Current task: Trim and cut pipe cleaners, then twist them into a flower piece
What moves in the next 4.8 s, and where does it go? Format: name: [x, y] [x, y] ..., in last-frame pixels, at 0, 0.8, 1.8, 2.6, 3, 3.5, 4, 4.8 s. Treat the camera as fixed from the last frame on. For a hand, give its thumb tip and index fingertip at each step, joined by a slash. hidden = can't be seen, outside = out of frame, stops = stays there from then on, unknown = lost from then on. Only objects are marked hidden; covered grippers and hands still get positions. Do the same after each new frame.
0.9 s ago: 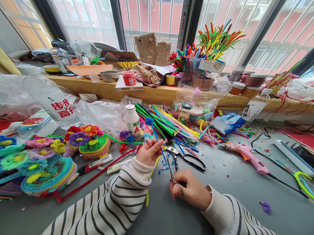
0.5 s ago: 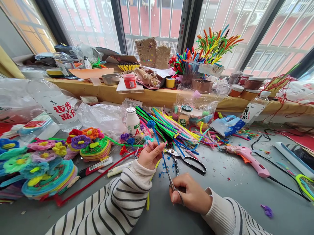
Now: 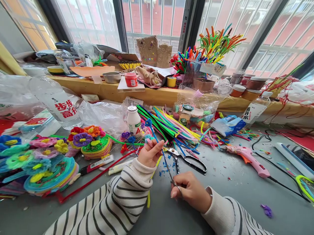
small metal scissors: [173, 181] [173, 180] [174, 182] [172, 183] [170, 185] [175, 178] [181, 169] [183, 169]
left hand: [165, 143]/[159, 147] [167, 146]/[160, 150] [167, 144]/[159, 149] [166, 145]/[160, 147] [167, 145]/[160, 148] [163, 144]/[159, 147] [166, 144]/[166, 142] [166, 145]/[166, 144]
right hand: [170, 192]/[180, 200] [171, 193]/[182, 199] [172, 198]/[182, 198] [178, 199]/[171, 207] [175, 200]/[173, 206] [184, 196]/[179, 208] [189, 184]/[176, 195] [185, 179]/[179, 191]

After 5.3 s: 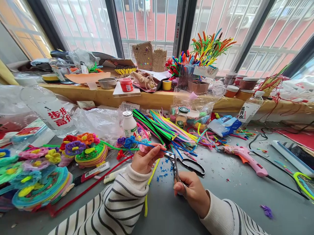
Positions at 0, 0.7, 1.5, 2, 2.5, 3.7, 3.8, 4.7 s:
blue pipe cleaner piece with curled tip: [148, 146] [152, 144] [155, 146] [156, 147] [157, 147] [155, 145] stops
small metal scissors: [177, 174] [173, 178] [171, 186] [169, 185] [170, 186] stops
left hand: [162, 149]/[161, 147] [162, 149]/[159, 150] [162, 150]/[156, 155] [165, 151]/[157, 156] [164, 151]/[157, 157] [162, 149]/[154, 155] stops
right hand: [176, 186]/[178, 197] [180, 200]/[171, 209] [171, 209]/[172, 208] [180, 210]/[173, 222] [180, 209]/[175, 220] [173, 210]/[182, 209] [173, 209]/[181, 210] [173, 207]/[181, 210]

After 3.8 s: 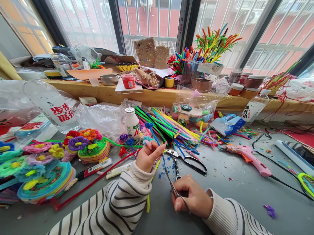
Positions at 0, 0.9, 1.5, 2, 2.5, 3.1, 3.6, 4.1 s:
small metal scissors: [172, 186] [172, 185] [173, 185] [172, 185] [172, 181] [173, 181] stops
left hand: [165, 146]/[157, 152] [165, 145]/[157, 151] [166, 146]/[158, 152] [165, 145]/[158, 150] [163, 145]/[158, 145] [160, 143]/[156, 146] [167, 151]/[160, 154] [165, 149]/[158, 153]
right hand: [176, 206]/[183, 207] [176, 204]/[183, 207] [176, 204]/[185, 205] [168, 196]/[179, 203] [169, 192]/[179, 202] [168, 189]/[182, 198] [180, 195]/[176, 207] [167, 192]/[184, 198]

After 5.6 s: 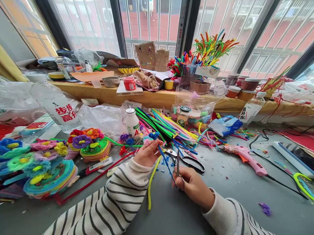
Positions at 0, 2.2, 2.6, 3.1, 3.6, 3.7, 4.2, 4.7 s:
blue pipe cleaner piece with curled tip: [164, 158] [161, 165] [159, 165] [173, 147] [176, 147] [177, 147] [176, 146] [178, 147]
small metal scissors: [178, 169] [168, 189] [168, 188] [178, 170] [177, 169] stops
left hand: [158, 142]/[157, 143] [160, 144]/[156, 150] [159, 142]/[154, 148] [167, 147]/[167, 152] [177, 161]/[173, 164] stops
right hand: [177, 179]/[174, 187] [172, 212]/[167, 211] [166, 207]/[175, 206] [171, 177]/[179, 183] [176, 179]/[177, 184] [180, 180]/[176, 185] [177, 176]/[180, 185] [182, 178]/[175, 187]

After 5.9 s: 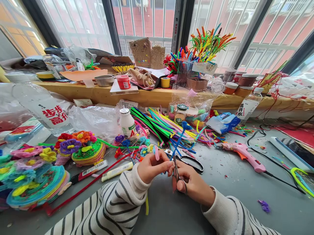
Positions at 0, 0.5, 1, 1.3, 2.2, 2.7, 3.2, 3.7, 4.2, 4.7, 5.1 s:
blue pipe cleaner piece with curled tip: [175, 149] [180, 154] [178, 155] [173, 156] [175, 158] [174, 155] [177, 159] [175, 156] [174, 157] [175, 162] [174, 162]
small metal scissors: [176, 171] [179, 169] [181, 167] [178, 171] [178, 175] [177, 170] [180, 168] [181, 170] [179, 170] stops
left hand: [175, 164]/[167, 167] [178, 172]/[168, 173] [179, 174]/[171, 174] [177, 170]/[171, 168] [178, 170]/[170, 173] [175, 165]/[170, 168] [179, 169]/[172, 173] [176, 166]/[170, 169] [176, 165]/[173, 164] [178, 169]/[173, 172] [177, 168]/[172, 172]
right hand: [180, 187]/[173, 191] [186, 188]/[173, 189] [184, 186]/[179, 187] [179, 188]/[175, 188] [180, 193]/[174, 191] [180, 184]/[174, 191] [185, 185]/[174, 189] [176, 180]/[177, 186] [173, 178]/[181, 186] [177, 184]/[175, 186] [174, 183]/[173, 186]

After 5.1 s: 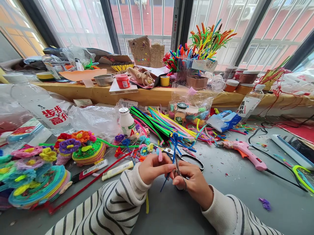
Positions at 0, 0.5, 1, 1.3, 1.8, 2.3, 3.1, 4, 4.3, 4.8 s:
right hand: [174, 181]/[173, 184] [176, 181]/[174, 185] [179, 181]/[172, 184] [183, 179]/[171, 182] [178, 178]/[173, 183] [174, 177]/[175, 182] [177, 177]/[176, 182] [175, 170]/[182, 183] [175, 172]/[177, 183] [174, 174]/[179, 185]

